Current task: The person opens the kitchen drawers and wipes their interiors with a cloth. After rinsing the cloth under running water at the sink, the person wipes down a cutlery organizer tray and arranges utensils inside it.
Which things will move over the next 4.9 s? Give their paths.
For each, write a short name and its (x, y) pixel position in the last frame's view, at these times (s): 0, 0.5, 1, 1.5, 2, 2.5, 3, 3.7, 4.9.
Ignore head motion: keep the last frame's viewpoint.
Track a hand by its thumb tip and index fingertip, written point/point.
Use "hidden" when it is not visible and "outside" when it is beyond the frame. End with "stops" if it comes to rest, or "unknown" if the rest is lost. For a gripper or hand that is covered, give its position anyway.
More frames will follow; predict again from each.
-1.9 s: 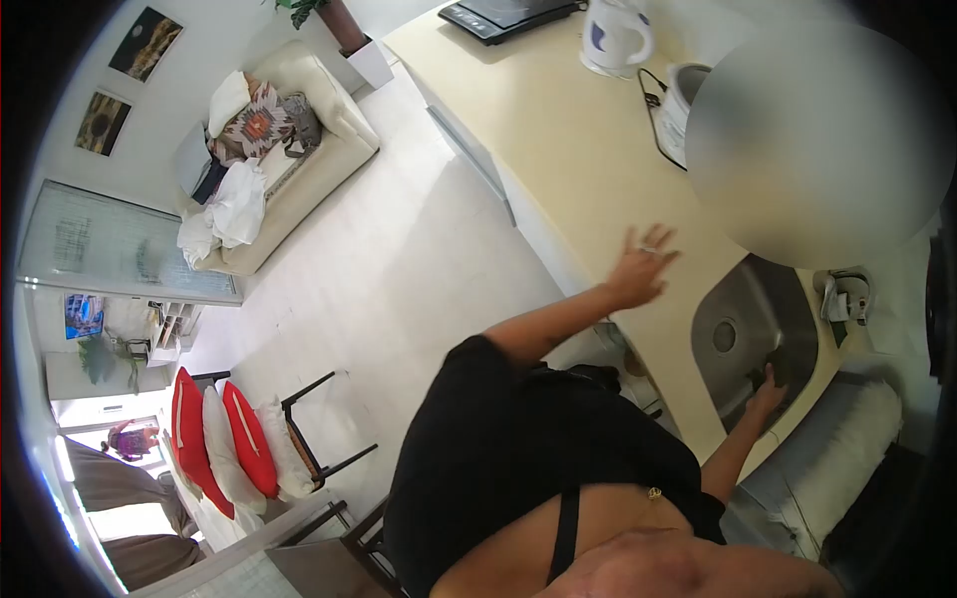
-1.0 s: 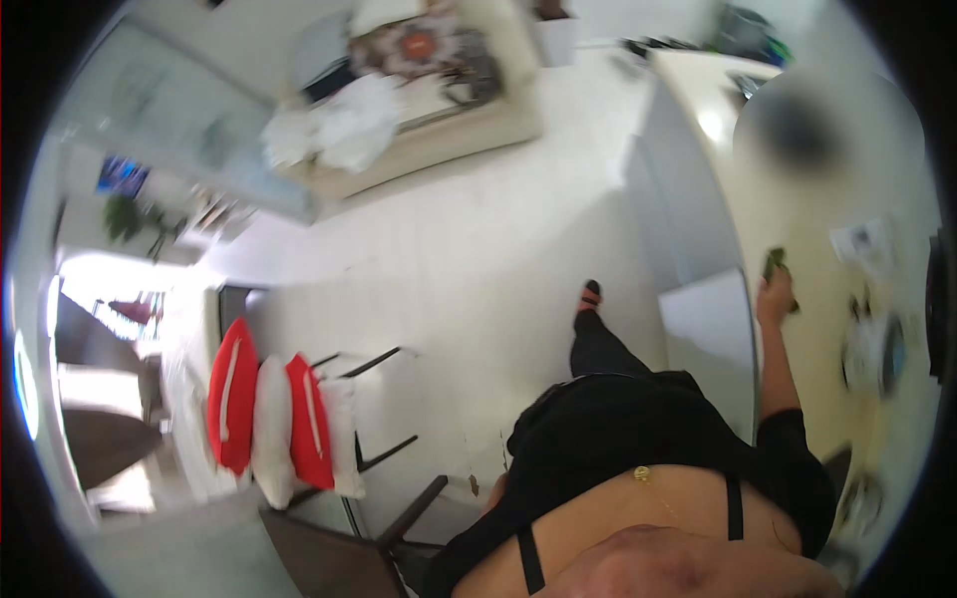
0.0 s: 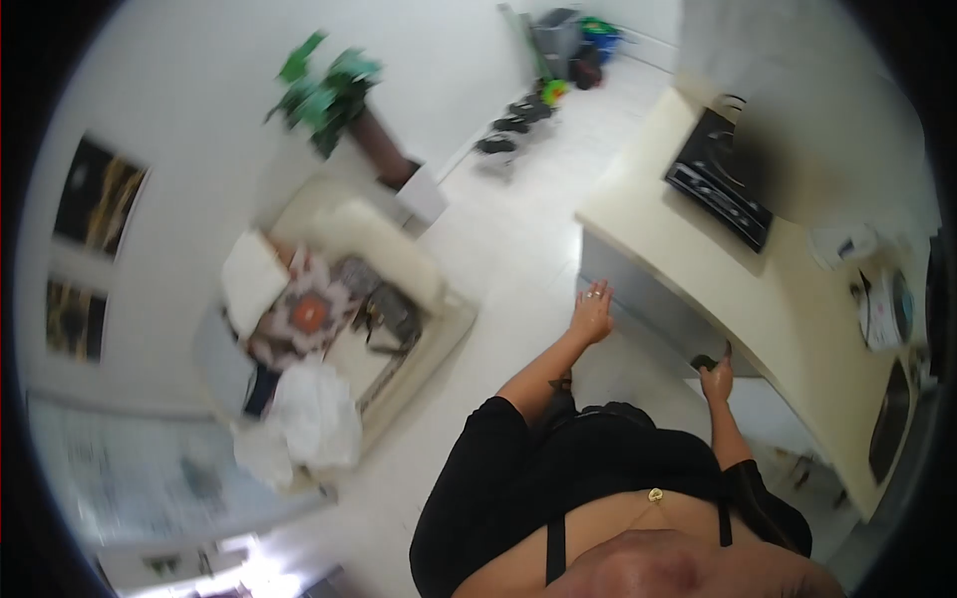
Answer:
olive green cloth: (703, 363) (703, 361) (709, 353) (699, 373) (620, 361) (570, 312) (637, 379) (716, 460) (572, 325)
large dish drawer with gray front: (650, 292) (664, 317) (658, 323) (645, 334) (627, 347) stops
left hand: (608, 318)/(607, 289) (619, 276)/(629, 258) (615, 281)/(629, 259) (595, 303)/(616, 278) (530, 281)/(538, 281) (520, 265)/(533, 283) stops
right hand: (706, 366)/(733, 342) (708, 365)/(733, 348) (711, 361)/(731, 346) (697, 381)/(718, 364) (621, 373)/(625, 359) (540, 284)/(544, 280) (642, 377)/(653, 358) (723, 462)/(732, 467) (546, 333)/(551, 317)

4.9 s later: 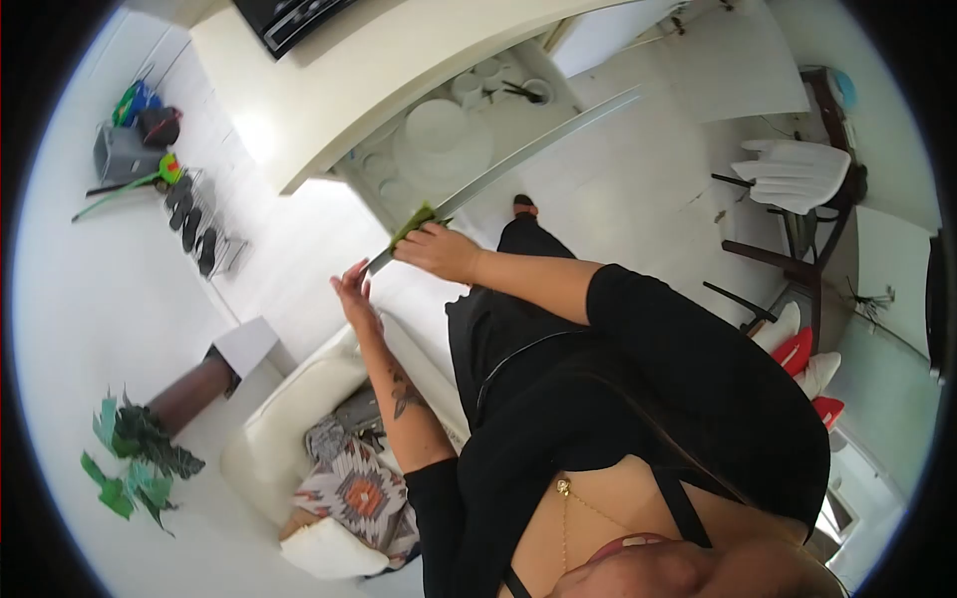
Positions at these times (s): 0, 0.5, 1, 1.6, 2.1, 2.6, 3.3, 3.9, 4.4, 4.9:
olive green cloth: (416, 224) (643, 73) (628, 119) (661, 174) (683, 139) (472, 72) (571, 166) (453, 204) (470, 189) (531, 133)
large dish drawer with gray front: (467, 152) (476, 142) (481, 148) (497, 186) (495, 176) (540, 212) stops
shallow white utensil drawer: hidden hidden hidden hidden hidden (419, 74) (442, 95) (442, 95) (450, 120) (464, 125)
left hand: (332, 277)/(361, 262) (332, 262)/(360, 264) (404, 253)/(395, 238) (446, 308)/(439, 294) (450, 309)/(442, 293) (452, 306)/(407, 284) (373, 261)/(342, 249) (416, 268)/(405, 255) (394, 265)/(385, 252) (390, 228)/(382, 220)
right hand: (418, 263)/(399, 251) (652, 100)/(641, 90) (629, 109)/(623, 93) (664, 163)/(656, 145) (680, 123)/(662, 101) (474, 39)/(460, 45) (568, 154)/(546, 152) (443, 221)/(432, 208) (470, 220)/(470, 218) (509, 180)/(505, 180)

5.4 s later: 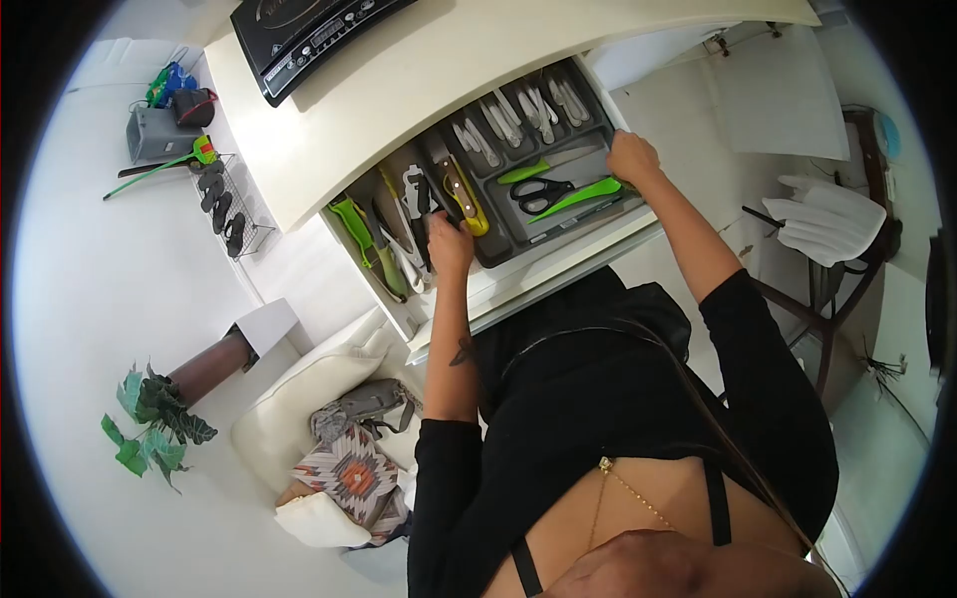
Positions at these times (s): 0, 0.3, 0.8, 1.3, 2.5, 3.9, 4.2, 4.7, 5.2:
olive green cloth: (613, 178) (651, 154) (649, 194) (681, 335) (747, 58) (467, 309) (434, 318) (656, 197) (421, 331)
shallow white utensil drawer: (486, 209) (486, 209) (486, 209) (486, 209) (486, 209) (501, 201) stops
gray cutlery tray with utensils: (523, 161) (531, 157) (540, 177) (561, 250) outside (637, 30) stops
left hand: (464, 222)/(444, 215) (461, 214)/(446, 219) (451, 227)/(444, 237) (477, 309)/(466, 318) (573, 17)/(555, 20) (388, 305)/(379, 313) (389, 303)/(378, 310) (389, 304)/(381, 312) (399, 310)/(386, 309)
right hand: (614, 156)/(619, 149) (611, 146)/(616, 142) (637, 161)/(637, 149) (676, 300)/(683, 283) (725, 24)/(723, 22) (460, 313)/(453, 304) (415, 352)/(407, 344) (651, 226)/(643, 222) (423, 339)/(412, 317)

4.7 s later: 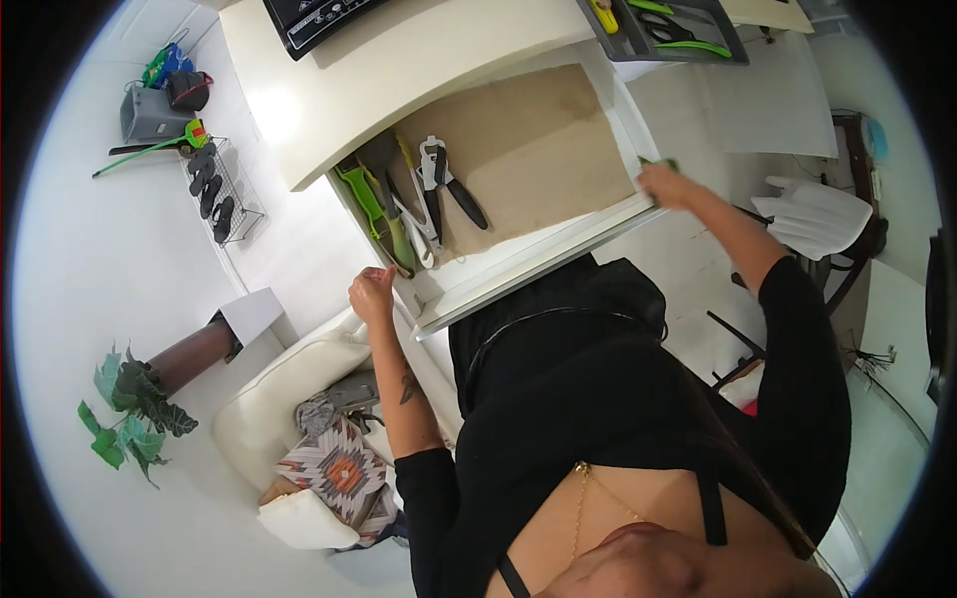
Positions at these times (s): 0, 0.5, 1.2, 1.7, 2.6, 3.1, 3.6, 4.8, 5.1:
olive green cloth: (658, 169) (429, 293) (455, 264) (443, 279) (454, 281) (679, 158) (638, 182) (578, 121) (551, 116)
beige textured drawer liner: (501, 161) (501, 161) (501, 161) (501, 161) (501, 161) (501, 161) (501, 161) (490, 148) (478, 138)
left hand: (394, 268)/(384, 277) (405, 274)/(391, 272) (387, 269)/(388, 275) (389, 270)/(390, 274) (389, 268)/(389, 272) (392, 269)/(393, 272) (395, 271)/(394, 275) (459, 250)/(428, 232) (492, 205)/(476, 196)
right hand: (654, 197)/(646, 192) (430, 301)/(421, 278) (442, 286)/(431, 290) (436, 296)/(422, 289) (448, 308)/(443, 288) (655, 183)/(650, 168) (612, 159)/(622, 154) (574, 77)/(566, 82) (551, 72)/(542, 81)

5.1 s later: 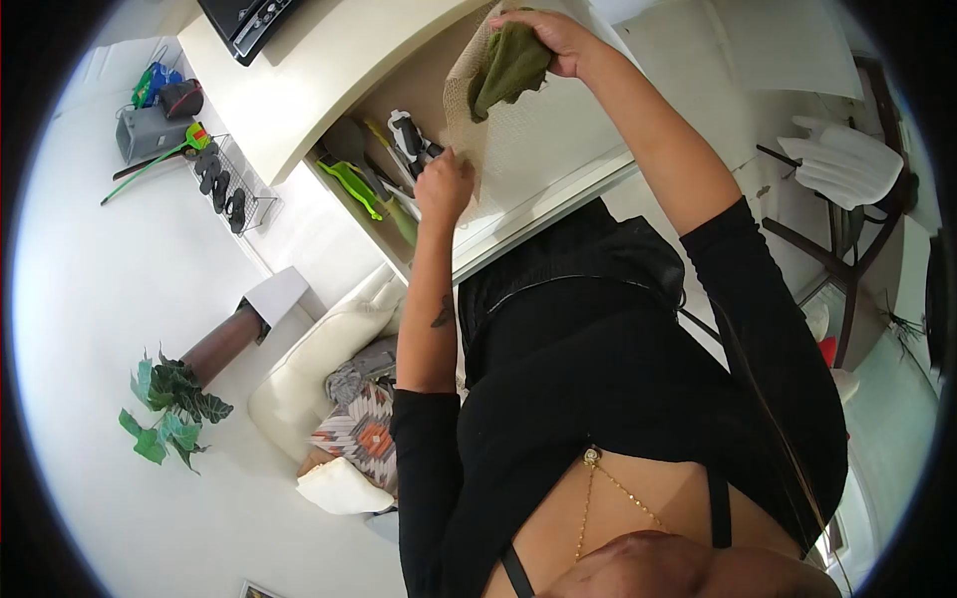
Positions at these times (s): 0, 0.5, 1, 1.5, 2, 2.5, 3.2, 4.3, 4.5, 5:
olive green cloth: (510, 66) (512, 190) (559, 43) (539, 40) (519, 37) outside hidden (421, 42) hidden hidden
beige textured drawer liner: (456, 97) (435, 92) (483, 120) (516, 122) (485, 199) (498, 153) (438, 151) (465, 148) (480, 143) (482, 145)
left hand: (470, 167)/(453, 159) (426, 164)/(420, 164) (454, 189)/(453, 189) (484, 182)/(476, 156) (451, 230)/(444, 213) (467, 244)/(457, 210) (467, 243)/(457, 216) (471, 248)/(463, 222) stops
right hand: (500, 19)/(492, 31) (484, 231)/(468, 225) (557, 46)/(553, 29) (521, 88)/(510, 67) (524, 53)/(508, 32) (521, 6)/outside (422, 96)/(402, 85) (416, 40)/(413, 28) (404, 92)/(398, 83) outside

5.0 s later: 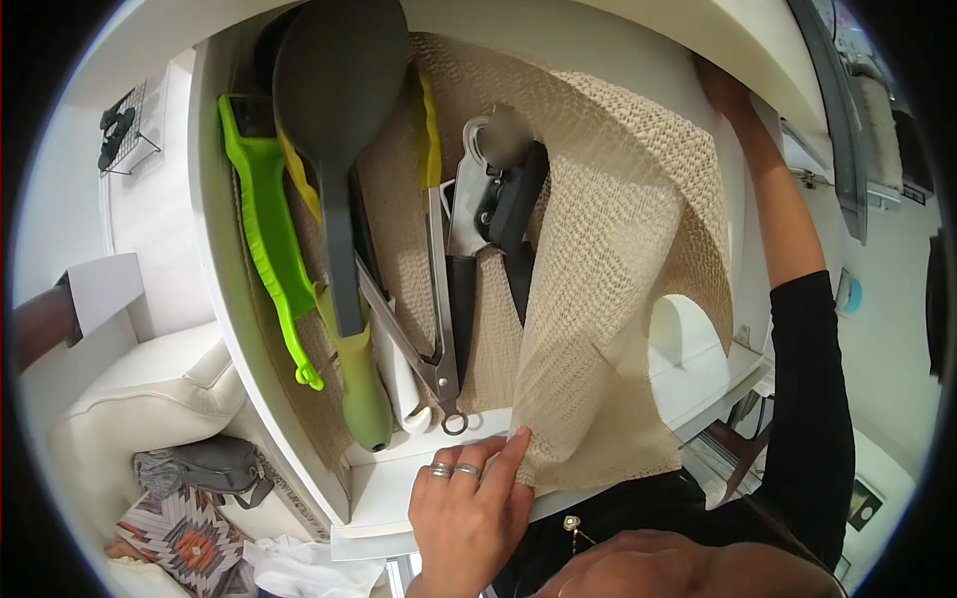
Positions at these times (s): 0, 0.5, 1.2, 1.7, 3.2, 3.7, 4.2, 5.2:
olive green cloth: hidden hidden hidden hidden hidden (726, 276) (747, 266) hidden
beige textured drawer liner: (576, 269) (582, 273) (584, 257) (579, 266) (545, 312) (558, 306) (560, 319) hidden
left hand: (511, 487)/(525, 436) (513, 493)/(528, 443) (517, 479)/(515, 436) (524, 485)/(525, 442) (526, 469)/(526, 437) (507, 487)/(520, 447) (510, 488)/(525, 448) unknown
right hand: (688, 48)/(689, 36) (655, 24)/(665, 13) (403, 2)/outside (703, 66)/(706, 52) (715, 69)/(722, 54) (725, 279)/(736, 259) (767, 271)/(771, 249) unknown

